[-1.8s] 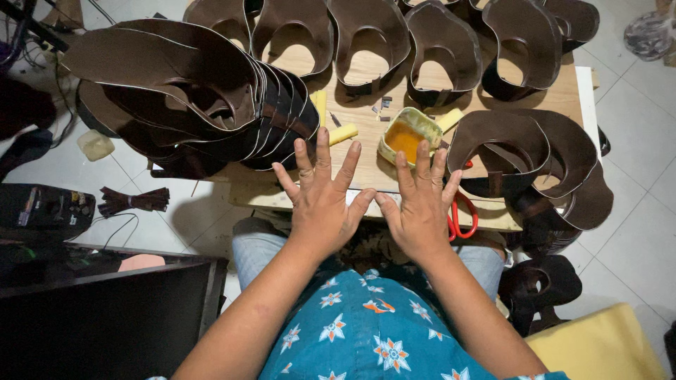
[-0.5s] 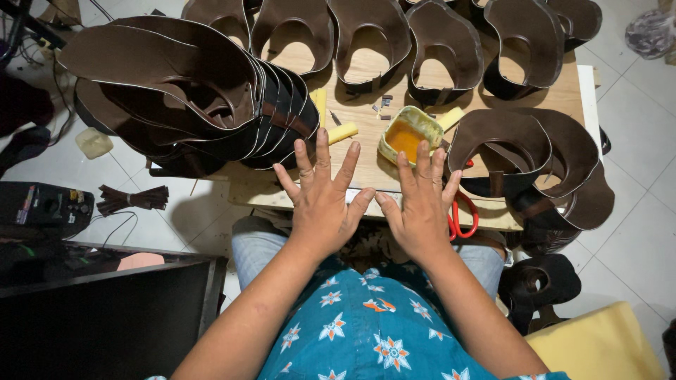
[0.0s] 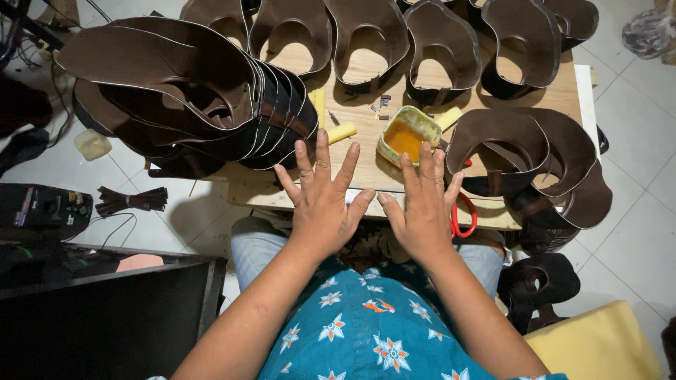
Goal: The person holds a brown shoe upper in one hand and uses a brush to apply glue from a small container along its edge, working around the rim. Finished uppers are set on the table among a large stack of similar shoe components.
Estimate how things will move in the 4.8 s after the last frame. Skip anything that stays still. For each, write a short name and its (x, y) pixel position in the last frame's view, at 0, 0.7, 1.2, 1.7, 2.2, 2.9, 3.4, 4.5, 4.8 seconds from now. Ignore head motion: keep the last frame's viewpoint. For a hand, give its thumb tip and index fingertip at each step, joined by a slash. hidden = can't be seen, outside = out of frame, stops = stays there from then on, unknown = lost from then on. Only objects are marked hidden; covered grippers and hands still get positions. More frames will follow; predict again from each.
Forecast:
brown and black shoe upper: (495, 150) (495, 150) (498, 150) (361, 160) (340, 164) (309, 216) (327, 259) (317, 248) (317, 242)
glue brush with red-tipped handle: (455, 154) (455, 154) (455, 154) (455, 154) (455, 154) (455, 154) (468, 149) (425, 128) (445, 125)
left hand: (372, 194)/(358, 146) (366, 222)/(358, 185) (353, 226)/(346, 188) (368, 201)/(387, 196) (357, 202)/(359, 191) (364, 215)/(370, 189) (345, 201)/(336, 171) (325, 195)/(322, 182) (326, 187)/(331, 183)
right hand: (381, 198)/(406, 155) (445, 208)/(465, 182) (489, 184)/(498, 163) (417, 245)/(416, 231) (453, 177)/(449, 168) (465, 142)/(439, 151) (461, 127)/(448, 133) (408, 130)/(426, 126) (429, 134)/(436, 129)

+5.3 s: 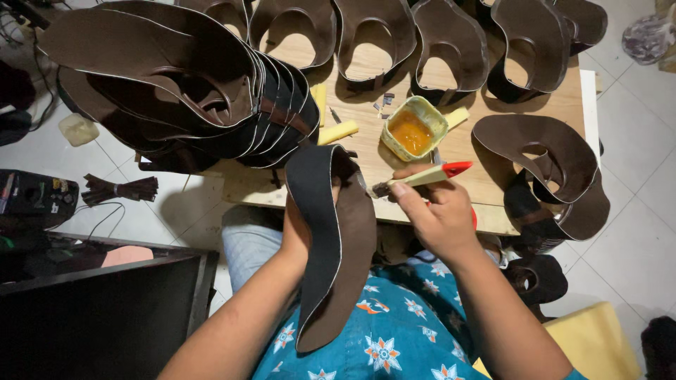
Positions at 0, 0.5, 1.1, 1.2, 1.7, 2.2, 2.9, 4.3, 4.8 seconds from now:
brown and black shoe upper: (331, 243) (335, 245) (330, 246) (327, 242) (333, 218) (338, 222) (339, 220) (324, 194) (318, 216)
glue brush with red-tipped handle: (423, 177) (424, 177) (425, 201) (424, 204) (437, 200) (458, 182) (433, 120) (434, 189) (455, 196)
left hand: (335, 183)/(330, 173) (319, 180)/(331, 165) (355, 236)/(357, 207) (354, 230)/(350, 210) (362, 197)/(356, 184) (368, 216)/(358, 190) (339, 188)/(334, 159) (352, 188)/(359, 177) (357, 203)/(372, 195)
right hand: (401, 192)/(401, 181) (398, 187)/(398, 177) (402, 213)/(402, 205) (401, 214)/(400, 206) (413, 204)/(412, 191) (432, 190)/(436, 171) (415, 125)/(428, 121) (413, 198)/(409, 186) (432, 202)/(427, 190)

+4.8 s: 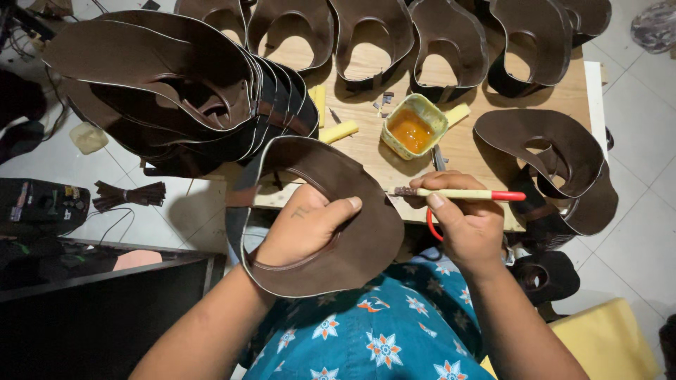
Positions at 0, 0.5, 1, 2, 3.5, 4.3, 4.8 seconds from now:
brown and black shoe upper: (317, 216) (315, 217) (320, 245) (315, 253) (296, 251) (319, 250) (333, 246)
glue brush with red-tipped handle: (455, 193) (454, 198) (438, 125) (459, 174) (461, 200) (455, 122) (446, 163)
left hand: (356, 202)/(370, 194) (355, 198)/(371, 202) (311, 203)/(333, 157) (343, 211)/(349, 219) (341, 205)/(362, 209) (344, 211)/(348, 188) (363, 212)/(368, 185)
right hand: (432, 200)/(427, 187) (428, 204)/(424, 193) (424, 129)/(430, 121) (430, 183)/(424, 170) (432, 203)/(429, 192) (440, 123)/(446, 118) (422, 171)/(417, 160)

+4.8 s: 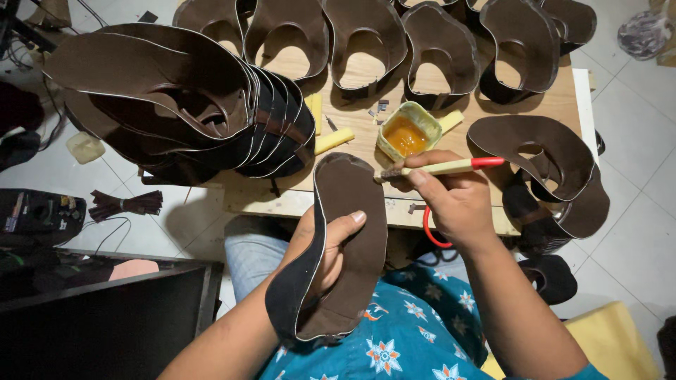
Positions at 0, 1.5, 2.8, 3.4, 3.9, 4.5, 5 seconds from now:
brown and black shoe upper: (331, 251) (331, 245) (364, 215) (335, 235) (343, 245) (328, 246) (320, 223)
glue brush with red-tipped handle: (440, 168) (436, 194) (465, 188) (449, 200) (442, 199) (441, 220) (435, 224)
left hand: (360, 217)/(365, 190) (359, 235)/(367, 215) (342, 206)/(370, 186) (357, 211)/(365, 198) (365, 219)/(369, 207) (360, 246)/(358, 237) (359, 225)/(361, 209)
right hand: (417, 176)/(412, 166) (417, 198)/(412, 186) (449, 189)/(441, 177) (418, 202)/(415, 188) (418, 205)/(414, 190) (415, 226)/(412, 214) (408, 226)/(405, 215)

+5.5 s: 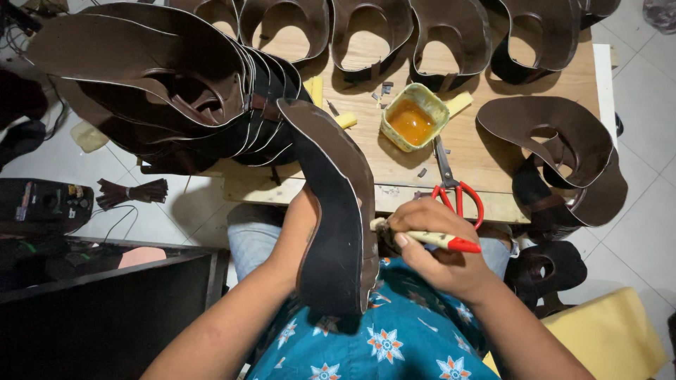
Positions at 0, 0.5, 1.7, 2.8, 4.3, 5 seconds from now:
brown and black shoe upper: (334, 209) (341, 227) (310, 233) (346, 219) outside outside
glue brush with red-tipped handle: (427, 236) (453, 196) (412, 233) (436, 174) stops
left hand: (356, 205)/(353, 195) (353, 211)/(349, 200) (335, 193)/(341, 181) (325, 184)/(333, 175) (352, 180)/(343, 186) (348, 183)/(336, 181)
right hand: (402, 243)/(399, 231) (423, 195)/(424, 180) (388, 233)/(388, 222) (427, 179)/(454, 165) outside (541, 173)/(560, 164)

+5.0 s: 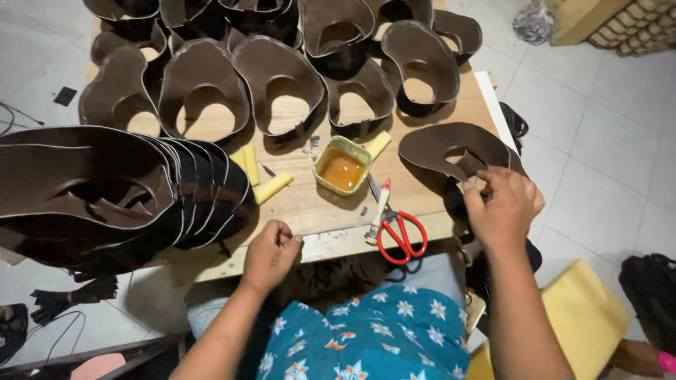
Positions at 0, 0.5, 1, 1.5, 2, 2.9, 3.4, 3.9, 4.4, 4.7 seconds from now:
glue brush with red-tipped handle: (378, 211) (378, 211) (382, 208) (396, 198) (357, 162) (356, 216) (349, 234) (357, 248) (370, 248) (395, 229)
brown and black shoe upper: (461, 160) (438, 121) (258, 244) (279, 261) (266, 270) (272, 254) (286, 259) (288, 282) (294, 306) (216, 333)
left hand: (301, 235)/(289, 236) (313, 243)/(315, 237) (308, 256)/(304, 225) (295, 251)/(300, 245) (296, 244)/(298, 234) (293, 243)/(298, 228) (297, 237)/(298, 230) (316, 271)/(296, 235) (294, 242)/(297, 225) (306, 316)/(279, 258)
right hand: (464, 186)/(476, 175) (460, 211)/(464, 211) (376, 214)/(401, 184) (391, 184)/(390, 184) (348, 167)/(354, 160) (344, 227)/(347, 213) (334, 248)/(337, 240) (343, 259)/(343, 249) (359, 257)/(362, 246) (384, 237)/(385, 223)

